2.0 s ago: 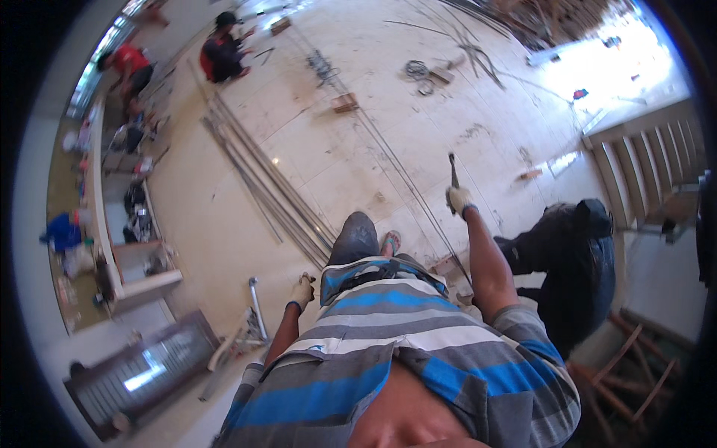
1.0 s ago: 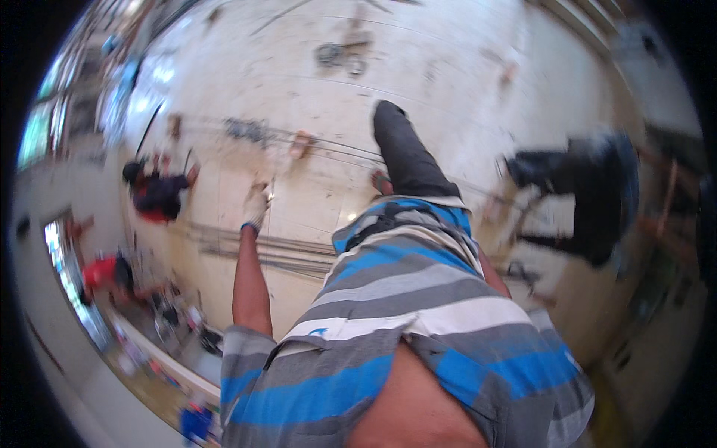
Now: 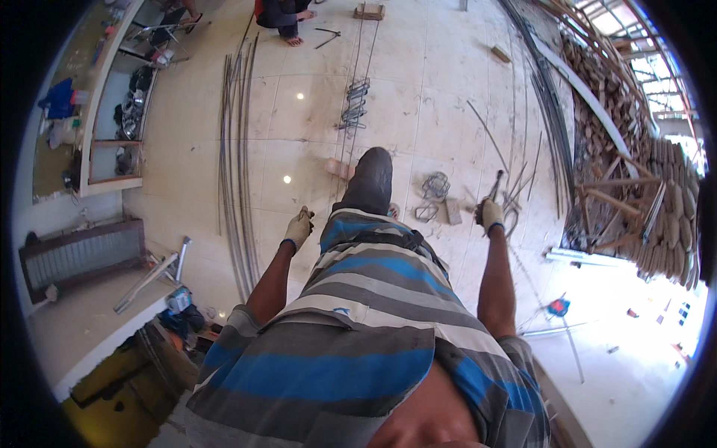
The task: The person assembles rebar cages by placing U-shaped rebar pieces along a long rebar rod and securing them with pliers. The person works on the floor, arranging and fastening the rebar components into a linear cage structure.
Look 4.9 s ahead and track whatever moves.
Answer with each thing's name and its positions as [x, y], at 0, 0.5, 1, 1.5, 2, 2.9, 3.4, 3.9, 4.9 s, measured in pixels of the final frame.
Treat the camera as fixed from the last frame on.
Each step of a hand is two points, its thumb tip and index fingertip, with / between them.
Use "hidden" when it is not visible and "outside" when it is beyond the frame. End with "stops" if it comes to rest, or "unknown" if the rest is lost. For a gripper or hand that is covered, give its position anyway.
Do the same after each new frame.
dark steel pliers: [493, 193] [396, 102] [373, 75] [374, 127] [416, 100] [411, 107] [409, 109] [407, 110] [403, 107]
rectangular rebar stirrup: hidden hidden hidden hidden [355, 85] [359, 89] [356, 85] [367, 44] [368, 36]
left hand: [306, 207]/[313, 215] [388, 95]/[390, 104] [374, 71]/[383, 84] [378, 117]/[386, 134] [420, 99]/[416, 108] [414, 106]/[407, 113] [414, 108]/[405, 113] [411, 109]/[404, 114] [408, 106]/[400, 110]
right hand: [483, 197]/[480, 204] [403, 114]/[402, 108] [395, 71]/[392, 66] [410, 47]/[417, 50] [400, 62]/[404, 63] [372, 93]/[372, 93] [368, 92]/[367, 93] [379, 52]/[378, 51] [377, 44]/[377, 43]

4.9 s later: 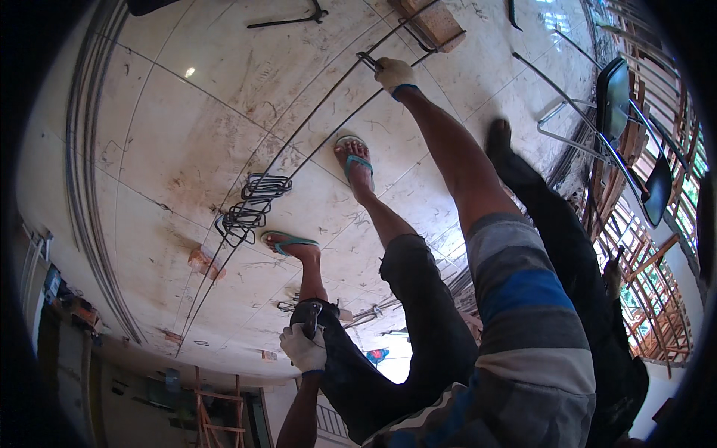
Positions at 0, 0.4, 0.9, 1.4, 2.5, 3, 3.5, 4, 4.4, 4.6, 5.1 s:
dark steel pliers: [310, 321] [311, 323] [315, 326] [319, 329] [317, 333] [317, 329] [318, 328] [318, 330] [318, 332] stops
rectangular rebar stirrup: hidden hidden [273, 181] [264, 180] [307, 131] [325, 107] [323, 108] [316, 119] [312, 130] stops
rectangular rebar stirrup: hidden hidden [269, 182] [269, 182] [309, 134] [328, 111] [327, 112] [315, 126] [307, 139] [289, 156] [279, 168]
right hand: [375, 73]/[377, 66] [375, 73]/[378, 67] [302, 163]/[302, 153] [281, 187]/[278, 180] [319, 140]/[321, 131] [340, 111]/[343, 102] [335, 121]/[340, 105] [320, 139]/[328, 127] [314, 148]/[319, 135] [298, 164]/[302, 152] [281, 176]/[282, 161]

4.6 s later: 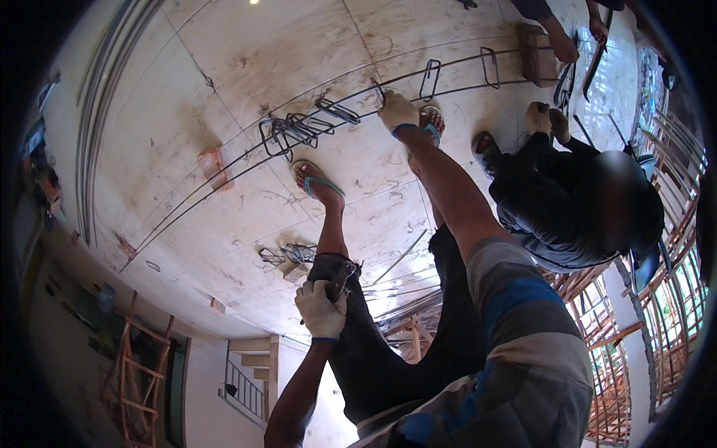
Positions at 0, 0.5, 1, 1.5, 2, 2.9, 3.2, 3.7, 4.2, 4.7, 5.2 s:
rectangular rebar stirrup: [339, 110] [339, 110] [336, 110] [334, 106] [314, 118] [329, 117] stops
right hand: [381, 107]/[388, 99] [361, 108]/[370, 95] [335, 124]/[340, 119] [333, 122]/[339, 113] [311, 126]/[322, 116] [419, 84]/[438, 82] [429, 88]/[440, 79] [469, 75]/[488, 68] [480, 74]/[483, 64] [446, 75]/[454, 66] [348, 116]/[355, 105]

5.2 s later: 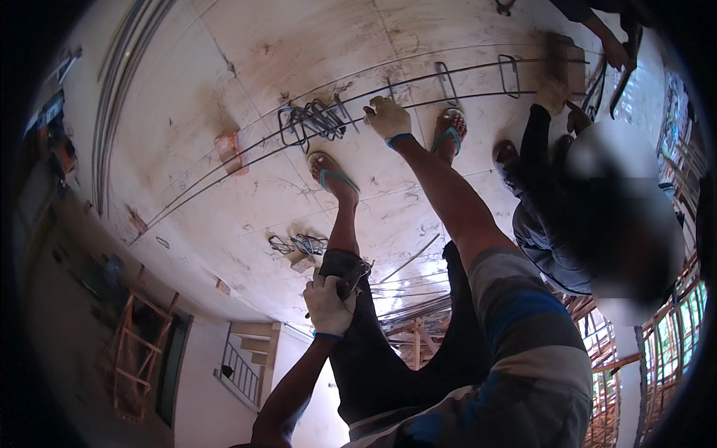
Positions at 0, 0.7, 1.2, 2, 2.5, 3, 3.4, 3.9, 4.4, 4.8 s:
dark steel pliers: [351, 282] [345, 292] [340, 294] [340, 293] [342, 294] [339, 297] [337, 295] [334, 296] [336, 293] [327, 296]
rectangular rebar stirrup: [345, 113] [325, 113] [306, 125] [329, 114] [327, 123] stops
rectangular rebar stirrup: hidden hidden hidden hidden hidden [237, 167] [231, 169] [231, 169] [277, 140] [267, 149]
rectangular rebar stirrup: [291, 128] [291, 128] [291, 128] [291, 128] [267, 137] [279, 140] [283, 139] [268, 149] [259, 156] [259, 156]
left hand: [353, 290]/[339, 283] [346, 298]/[334, 292] [342, 299]/[330, 293] [344, 297]/[331, 291] [344, 301]/[333, 294] [338, 304]/[328, 295] [338, 303]/[327, 295] [334, 304]/[324, 295] [336, 301]/[325, 291] [331, 302]/[320, 294]
right hand: [366, 112]/[374, 102] [323, 117]/[330, 112] [307, 125]/[312, 123] [335, 114]/[344, 108] [269, 161]/[276, 149] [277, 154]/[286, 150] [305, 127]/[310, 132] [279, 164]/[288, 162] [295, 130]/[307, 132] [288, 153]/[295, 151]

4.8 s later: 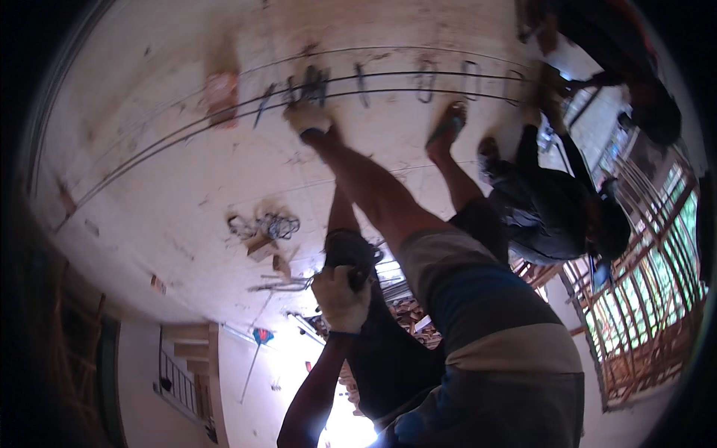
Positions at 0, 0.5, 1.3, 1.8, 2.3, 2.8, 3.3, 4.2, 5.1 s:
dark steel pliers: [361, 272] [374, 257] [386, 257] [355, 260] [338, 260] [341, 270] [350, 279] [334, 279] [334, 280]
rectangular rebar stirrup: hidden hidden hidden hidden hidden [325, 88] [325, 88] [345, 83] [346, 81]
left hand: [366, 279]/[352, 271] [374, 270]/[363, 259] [388, 266]/[376, 258] [359, 270]/[343, 268] [340, 269]/[323, 265] [345, 278]/[329, 275] [347, 287]/[337, 281] [334, 287]/[321, 281] [334, 287]/[322, 280]
right hand: [293, 109]/[298, 109] [392, 150]/[393, 149] [524, 131]/[543, 126] [513, 130]/[536, 123] [506, 129]/[527, 120] [410, 114]/[426, 91] [344, 101]/[352, 76] [333, 95]/[343, 82] [340, 90]/[345, 82]

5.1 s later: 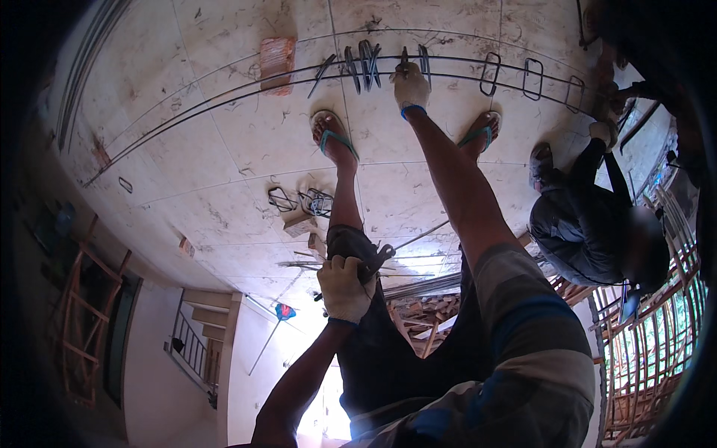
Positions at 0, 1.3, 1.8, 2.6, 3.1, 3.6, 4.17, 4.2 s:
rectangular rebar stirrup: [373, 65] [407, 65] [410, 74] stops
rectangular rebar stirrup: [365, 64] [365, 64] [395, 53] stops
right hand: [398, 71]/[403, 65] [376, 72]/[386, 65] [372, 77]/[381, 66] [376, 86]/[394, 66] [432, 150]/[433, 145] [422, 72]/[423, 68] [421, 79]/[427, 74] [419, 78]/[426, 73]

